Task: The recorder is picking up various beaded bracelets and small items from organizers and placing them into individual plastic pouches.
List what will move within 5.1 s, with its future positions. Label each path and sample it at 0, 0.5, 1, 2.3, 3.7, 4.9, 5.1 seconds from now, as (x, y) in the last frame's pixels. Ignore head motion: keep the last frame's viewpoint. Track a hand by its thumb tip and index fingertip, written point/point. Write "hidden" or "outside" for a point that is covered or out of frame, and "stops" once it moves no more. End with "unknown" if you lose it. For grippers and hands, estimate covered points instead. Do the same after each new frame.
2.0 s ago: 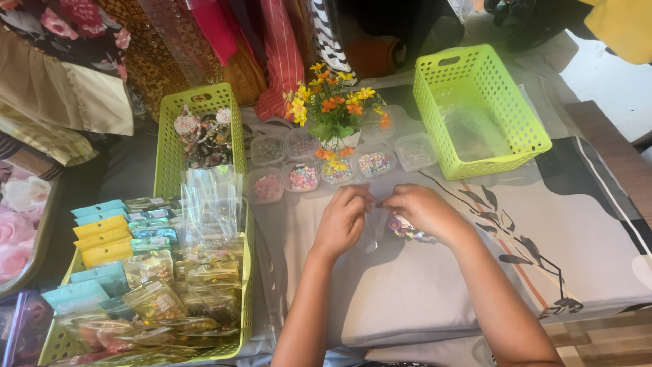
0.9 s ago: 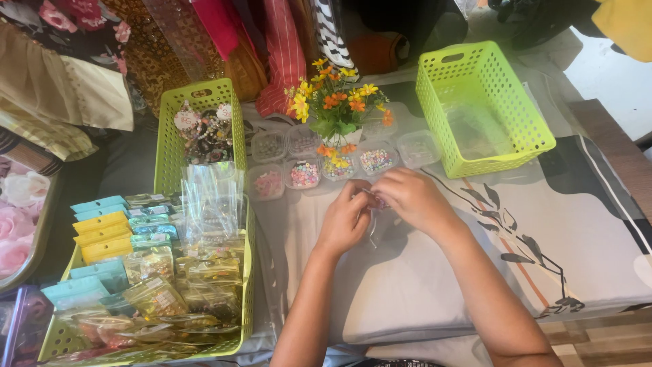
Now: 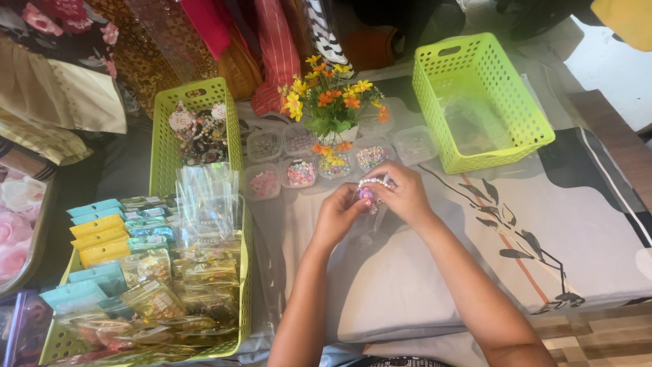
colorful beaded bracelet with purple flower charm: (372, 193) (373, 194) (373, 200) stops
left hand: (368, 202)/(367, 192) (365, 197)/(367, 189) (365, 199)/(362, 185) (363, 196)/(362, 185) (381, 218)/(371, 179) (368, 205)/(359, 184) (371, 209)/(364, 185)
right hand: (367, 185)/(370, 177) (379, 191)/(368, 179) (377, 184)/(378, 179) (376, 193)/(368, 185) (375, 207)/(372, 198) (383, 193)/(384, 180) (381, 191)/(387, 180)

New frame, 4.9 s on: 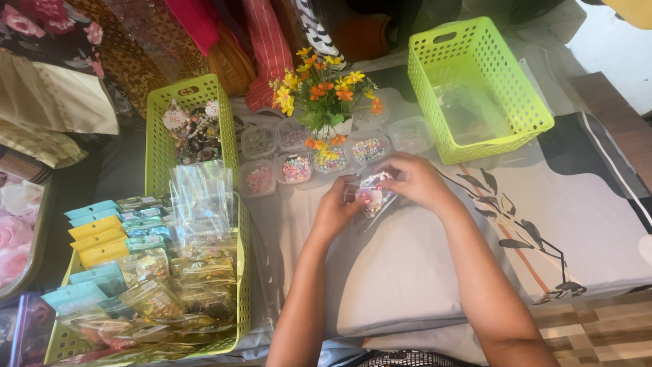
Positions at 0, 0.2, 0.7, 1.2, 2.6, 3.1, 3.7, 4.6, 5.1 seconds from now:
colorful beaded bracelet with purple flower charm: (372, 195) (370, 198) (369, 199) (377, 190) (347, 178) (343, 178) (352, 190) (349, 182) (339, 173)
clear plastic pouch: (372, 205) (372, 205) (369, 205) (373, 190) (346, 176) (342, 174) (351, 181) (347, 176) (346, 166)
left hand: (366, 198)/(357, 177) (369, 202)/(362, 178) (360, 190)/(360, 179) (353, 199)/(359, 171) (353, 186)/(340, 164) (350, 185)/(337, 166) (334, 183)/(344, 165) (347, 184)/(341, 164) (337, 179)/(335, 168)
right hand: (380, 186)/(380, 172) (378, 183)/(384, 172) (380, 181)/(379, 174) (382, 174)/(382, 162) (369, 181)/(362, 164) (364, 186)/(357, 167) (363, 191)/(359, 168) (371, 175)/(371, 164) (377, 164)/(381, 149)

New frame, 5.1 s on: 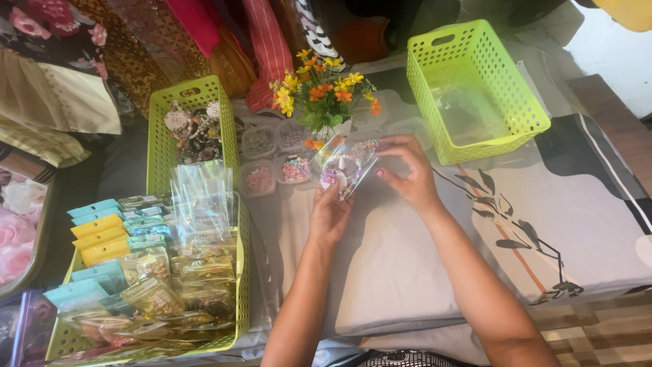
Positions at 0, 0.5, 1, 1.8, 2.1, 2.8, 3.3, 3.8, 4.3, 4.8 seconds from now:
colorful beaded bracelet with purple flower charm: (338, 175) (352, 176) (359, 200) (361, 196) (364, 195) (230, 205) (207, 236) (202, 235) stops
clear plastic pouch: (345, 168) (356, 171) (359, 196) (361, 193) (364, 191) (232, 200) (207, 231) (202, 230) stops
left hand: (337, 182)/(334, 170) (345, 182)/(338, 164) (346, 189)/(345, 174) (350, 186)/(348, 177) (338, 178)/(346, 170) (359, 175)/(361, 169) (358, 177)/(361, 171) (351, 188)/(353, 181) (343, 186)/(348, 180) (344, 185)/(348, 180)
right hand: (376, 167)/(380, 152) (373, 171)/(383, 152) (370, 177)/(364, 150) (364, 188)/(362, 164) (381, 184)/(376, 173) (239, 187)/(238, 178) (219, 217)/(212, 212) (271, 193)/(258, 175) (464, 126)/(468, 104) (467, 128)/(467, 112)

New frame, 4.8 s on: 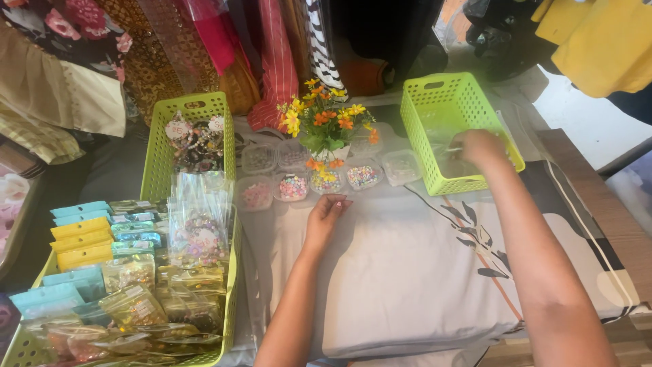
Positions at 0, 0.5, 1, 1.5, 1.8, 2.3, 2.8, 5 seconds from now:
clear plastic pouch: (451, 151) (386, 156) (349, 207) (359, 209) (350, 249) (347, 240) (340, 234) hidden
pale beaded bracelet with round white tag: (217, 125) (217, 125) (217, 125) (217, 125) (217, 125) (217, 125) (217, 125) (202, 117)
left hand: (339, 203)/(344, 199) (323, 197)/(350, 194) (330, 203)/(337, 188) (326, 209)/(342, 195) (342, 220)/(357, 215) (336, 204)/(352, 206) (341, 211)/(338, 187) (387, 243)/(382, 235)
right hand: (453, 161)/(454, 147) (423, 161)/(413, 155) (365, 200)/(369, 163) (376, 198)/(374, 188) (361, 219)/(357, 205) (348, 227)/(347, 216) (349, 220)/(350, 215) (201, 115)/(200, 108)

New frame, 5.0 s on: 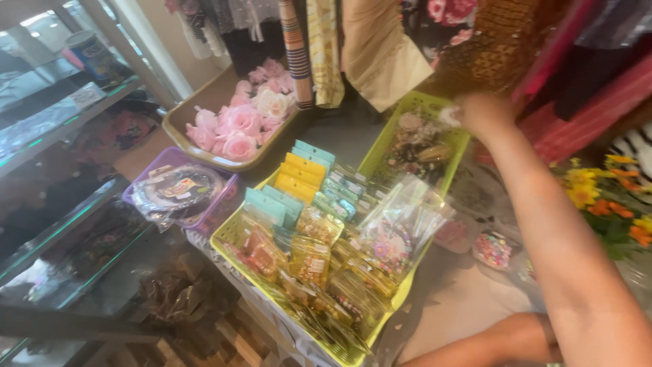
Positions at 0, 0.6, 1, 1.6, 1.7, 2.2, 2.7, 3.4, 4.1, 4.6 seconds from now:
clear plastic pouch: hidden outside (543, 351) (568, 366) (564, 366) (556, 362) (548, 361) outside outside outside
pale beaded bracelet with round white tag: (451, 117) (505, 155) (611, 311) (605, 349) (592, 345) (572, 345) (612, 362) (632, 354) (629, 351) (603, 345)
left hand: outside (581, 352)/(578, 350) (552, 321)/(560, 316) (556, 320)/(552, 321) (556, 319)/(551, 320) (559, 328)/(551, 323) (544, 314)/(536, 326) (558, 342)/(560, 340) (549, 343)/(561, 343) (545, 338)/(554, 338)
right hand: (456, 116)/(458, 109) (520, 144)/(513, 142) outside/(640, 295) (641, 355)/(637, 332) (619, 350)/(615, 337) (590, 349)/(592, 326) outside/(631, 350) outside outside/(647, 330) (619, 346)/(620, 325)

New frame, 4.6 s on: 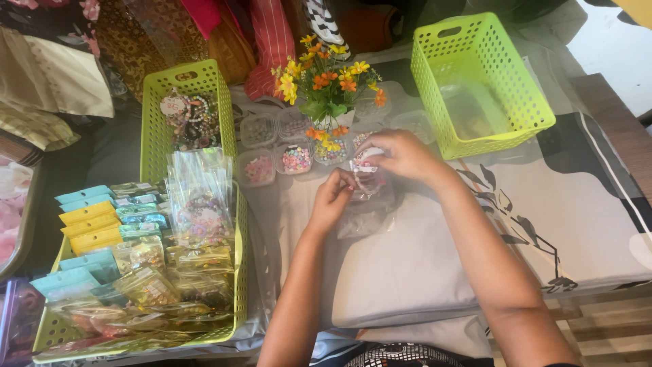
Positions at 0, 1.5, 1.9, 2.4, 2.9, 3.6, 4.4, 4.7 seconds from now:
clear plastic pouch: (367, 211) (362, 207) (362, 205) (357, 206) (356, 204) (356, 200) (362, 178) (354, 180)
pale beaded bracelet with round white tag: (368, 168) (365, 176) (365, 182) (360, 195) (357, 195) (352, 194) (354, 186) (348, 184)
left hand: (350, 190)/(352, 185) (349, 182)/(349, 178) (350, 183)/(350, 179) (350, 184)/(349, 181) (347, 180)/(346, 172) (342, 177)/(341, 173) (335, 176)/(336, 160) (338, 174)/(331, 161)
right hand: (367, 163)/(360, 150) (364, 167)/(362, 154) (362, 177)/(360, 160) (359, 178)/(354, 170) (357, 179)/(353, 172) (367, 186)/(371, 178) (364, 169)/(368, 163) (370, 175)/(370, 170)

